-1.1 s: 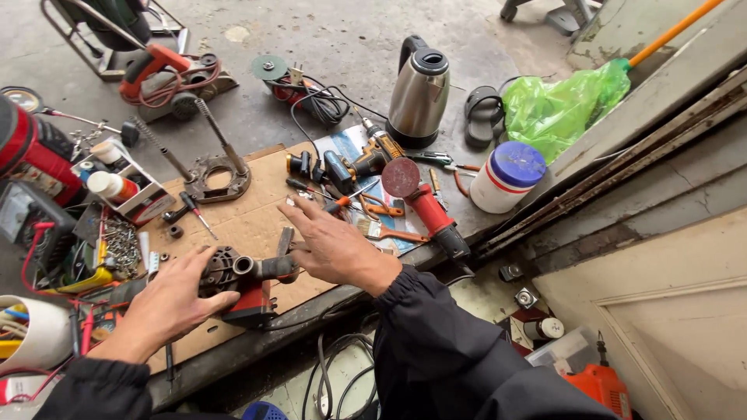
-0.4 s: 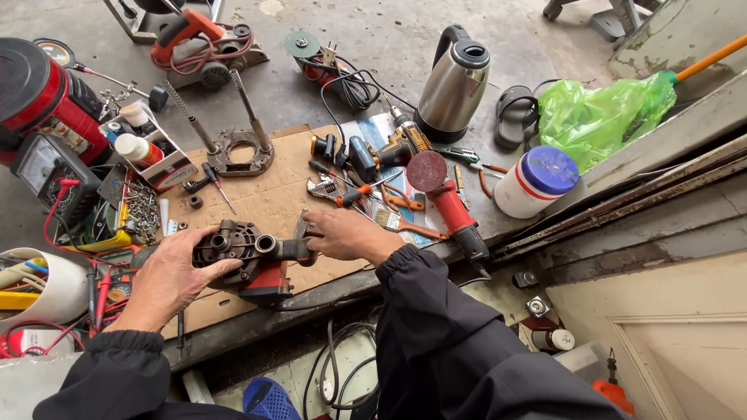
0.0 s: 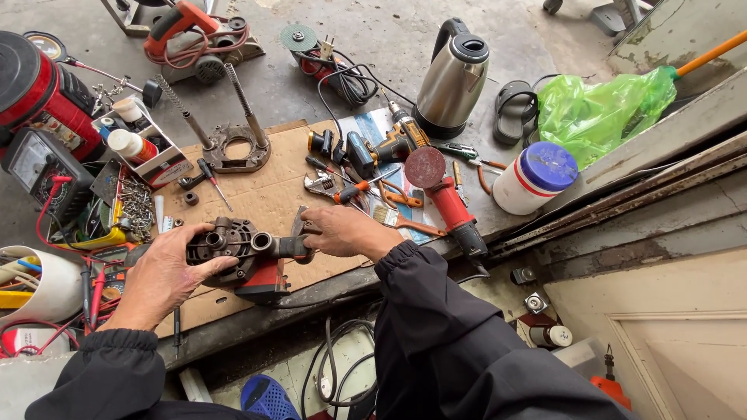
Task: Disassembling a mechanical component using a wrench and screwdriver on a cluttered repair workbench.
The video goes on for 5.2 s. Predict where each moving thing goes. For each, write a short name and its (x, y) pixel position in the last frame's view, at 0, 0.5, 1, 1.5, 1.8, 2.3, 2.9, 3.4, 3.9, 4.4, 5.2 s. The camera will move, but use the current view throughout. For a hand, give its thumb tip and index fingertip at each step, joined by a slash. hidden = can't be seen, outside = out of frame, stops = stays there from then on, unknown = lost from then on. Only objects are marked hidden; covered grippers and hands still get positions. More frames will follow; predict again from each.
left hand: (233, 264)/(213, 229) (235, 266)/(213, 231) (233, 266)/(215, 224) (198, 240)/(182, 216) (186, 257)/(180, 254) (198, 275)/(192, 271) (211, 294)/(191, 220) (251, 295)/(184, 244) (254, 293)/(183, 243) (236, 288)/(185, 245) (232, 286)/(191, 239)
right hand: (309, 240)/(314, 235) (308, 244)/(303, 223) (311, 244)/(303, 219) (311, 243)/(306, 221) (309, 244)/(308, 220) (323, 231)/(322, 209) (437, 250)/(437, 239) (367, 230)/(377, 227) (379, 230)/(380, 212) (363, 200)/(349, 189) (386, 248)/(388, 227)

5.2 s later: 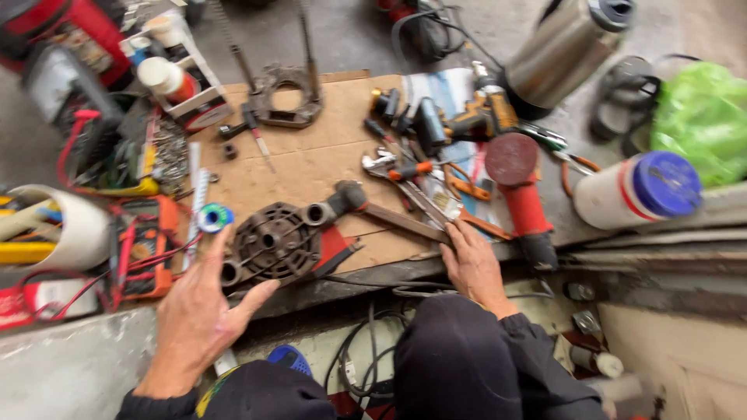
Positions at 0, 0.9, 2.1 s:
left hand: (274, 285)/(229, 219) (275, 285)/(232, 223) (264, 283)/(213, 224)
right hand: (442, 247)/(448, 223) (596, 350)/(595, 335) (405, 209)/(392, 176)

